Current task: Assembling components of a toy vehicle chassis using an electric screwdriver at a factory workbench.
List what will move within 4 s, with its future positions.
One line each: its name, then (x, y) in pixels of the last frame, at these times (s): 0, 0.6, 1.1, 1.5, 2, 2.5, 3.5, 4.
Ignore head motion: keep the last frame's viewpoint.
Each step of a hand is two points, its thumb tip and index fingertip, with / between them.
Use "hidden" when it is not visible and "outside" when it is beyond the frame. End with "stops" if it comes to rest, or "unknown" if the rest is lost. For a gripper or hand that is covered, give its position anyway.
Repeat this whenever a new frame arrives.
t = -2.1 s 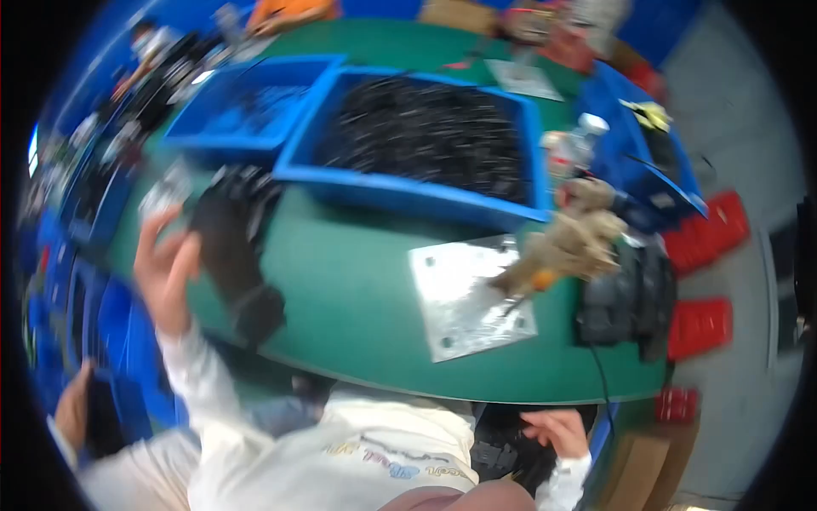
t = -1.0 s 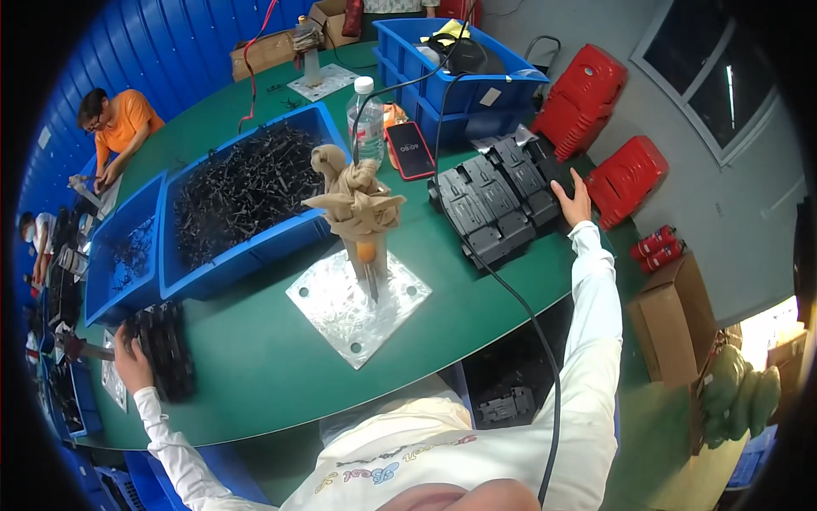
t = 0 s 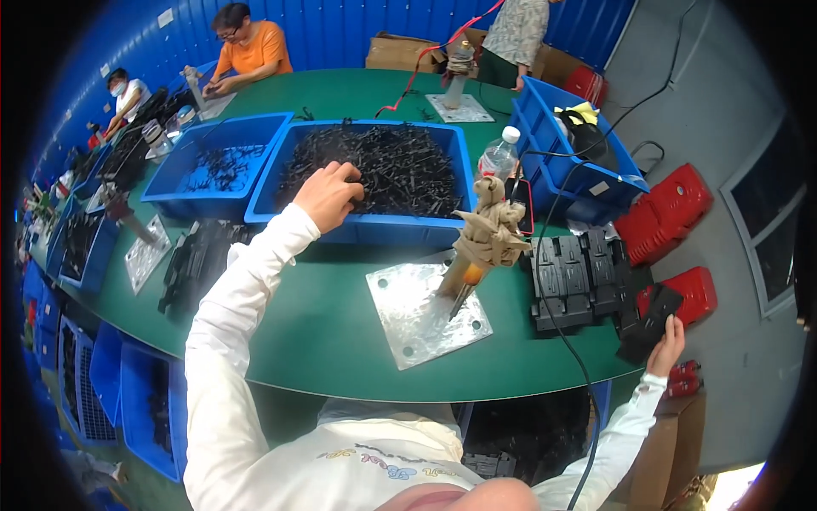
black plastic toy chassis: (648, 323) (475, 446) (432, 415) (404, 398) (399, 398) (394, 403) (368, 379) (395, 387)
small black plastic clip: hidden (341, 207) (356, 294) (364, 311) (415, 348) (416, 350) hidden hidden
left hand: (349, 203)/(358, 196) (345, 220)/(340, 213) (354, 301)/(361, 300) (362, 322)/(369, 319) (394, 359)/(404, 343) (392, 358)/(408, 347) (401, 357)/(416, 349) (420, 366)/(444, 350)
right hand: (669, 319)/(665, 320) (483, 433)/(473, 416) (434, 389)/(427, 364) (418, 367)/(414, 345) (418, 373)/(423, 340) (421, 378)/(425, 344) (417, 360)/(422, 345) (432, 363)/(438, 345)

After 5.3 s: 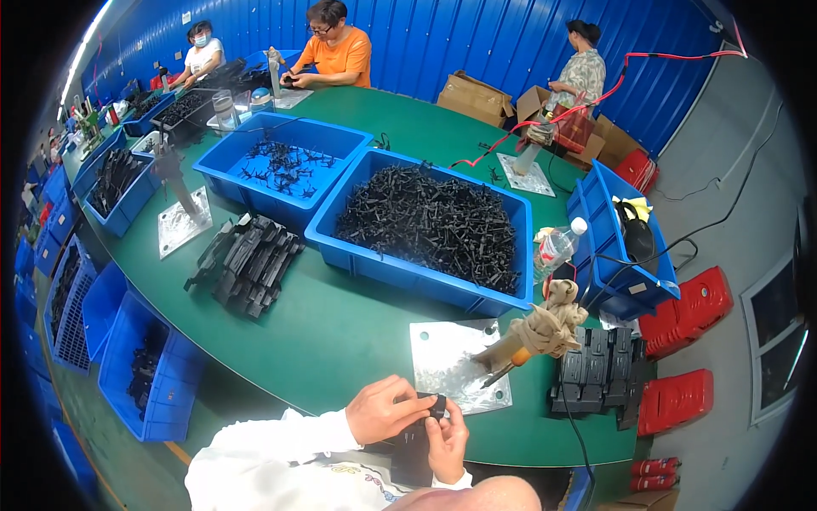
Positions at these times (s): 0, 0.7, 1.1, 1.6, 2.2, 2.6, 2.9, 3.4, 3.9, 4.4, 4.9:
black plastic toy chassis: (415, 438) (413, 437) (418, 415) (419, 420) (422, 418) (428, 421) (430, 423) (434, 438) (434, 452) stops
left hand: (423, 411)/(434, 396) (416, 407)/(428, 393) (407, 400)/(422, 381) (406, 413)/(422, 395) (409, 408)/(426, 393) (414, 407)/(431, 395) (418, 407)/(437, 395) (424, 418)/(445, 406) (425, 428)/(437, 410) (418, 437)/(430, 422) (423, 429)/(443, 419)
right hand: (430, 419)/(439, 400) (426, 415)/(436, 391) (423, 413)/(439, 377) (424, 420)/(438, 387) (425, 416)/(441, 385) (427, 414)/(443, 386) (430, 415)/(443, 388) (443, 414)/(451, 399) (452, 425)/(455, 412) (446, 433)/(450, 419) (462, 435)/(461, 420)

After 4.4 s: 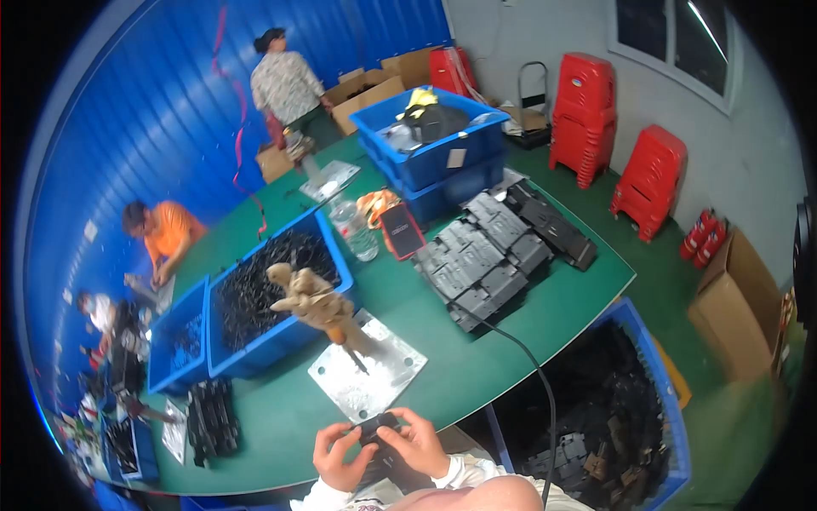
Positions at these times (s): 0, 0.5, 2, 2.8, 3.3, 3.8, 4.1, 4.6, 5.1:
black plastic toy chassis: (391, 451) (392, 448) (378, 459) (332, 436) (347, 443) (357, 446) (360, 446) (333, 427) (314, 410)
left hand: (373, 446)/(358, 430) (366, 438)/(358, 422) (352, 447)/(335, 430) (310, 434)/(299, 418) (321, 428)/(307, 416) (327, 438)/(329, 417) (331, 435)/(331, 417) (316, 419)/(314, 405) (302, 405)/(302, 396)
right hand: (382, 429)/(383, 415) (386, 423)/(384, 410) (364, 425)/(363, 410) (321, 405)/(324, 395) (330, 410)/(331, 398) (340, 423)/(340, 407) (341, 421)/(340, 405) (320, 439)/(307, 410) (316, 426)/(295, 398)

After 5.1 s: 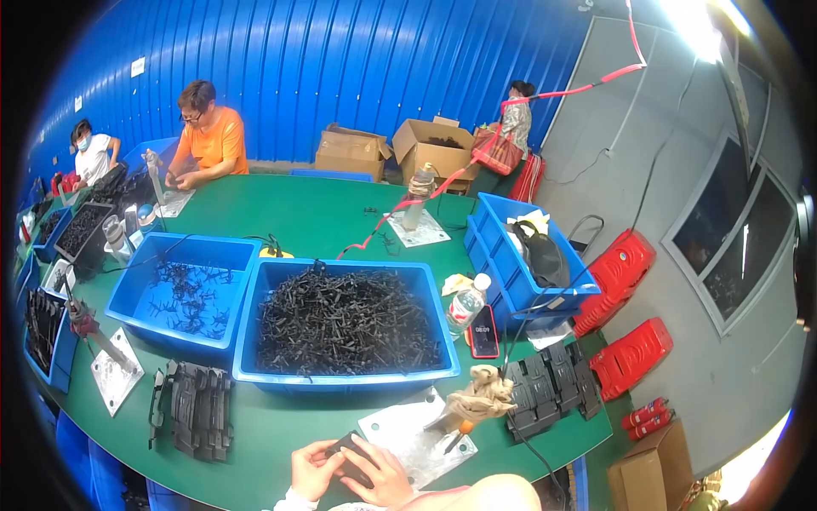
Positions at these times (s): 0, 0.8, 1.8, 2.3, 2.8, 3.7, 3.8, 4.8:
black plastic toy chassis: (356, 464) (354, 468) (410, 509) outside (456, 501) (449, 495) stops
left hand: (342, 454)/(338, 441) (335, 461)/(335, 449) (375, 504)/(376, 483) outside/(394, 492) (412, 487)/(409, 471) (415, 468)/(412, 453) stops
right hand: (352, 479)/(345, 449) (343, 481)/(335, 455) outside/(393, 489) (425, 495)/(405, 483) (458, 470)/(437, 469) (458, 462)/(431, 458) stops

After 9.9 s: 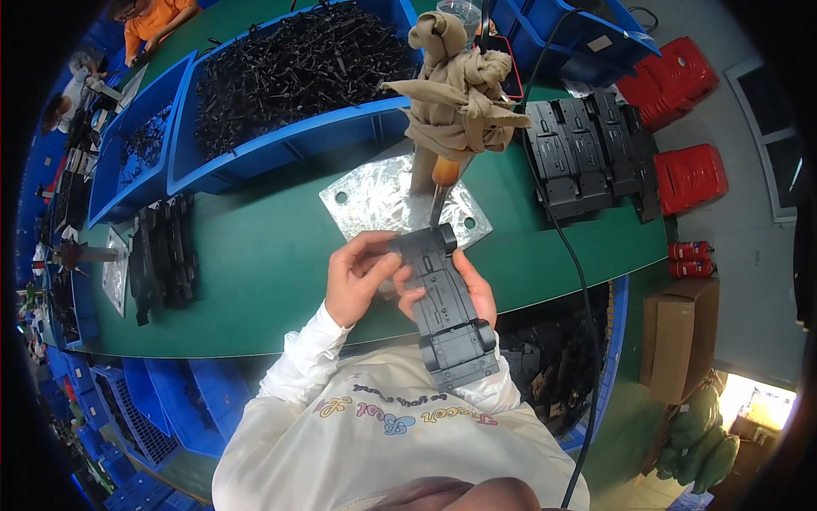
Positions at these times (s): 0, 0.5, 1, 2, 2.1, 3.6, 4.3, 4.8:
black plastic toy chassis: (444, 305) (447, 298) (463, 293) (458, 298) stops
left hand: (394, 260)/(394, 236) (401, 255)/(398, 238) (414, 257)/(409, 229) (414, 256)/(414, 228) stops
right hand: (457, 249)/(418, 239) (461, 243)/(417, 239) (473, 236)/(429, 236) (476, 244)/(444, 235) (476, 245)/(444, 235) unknown

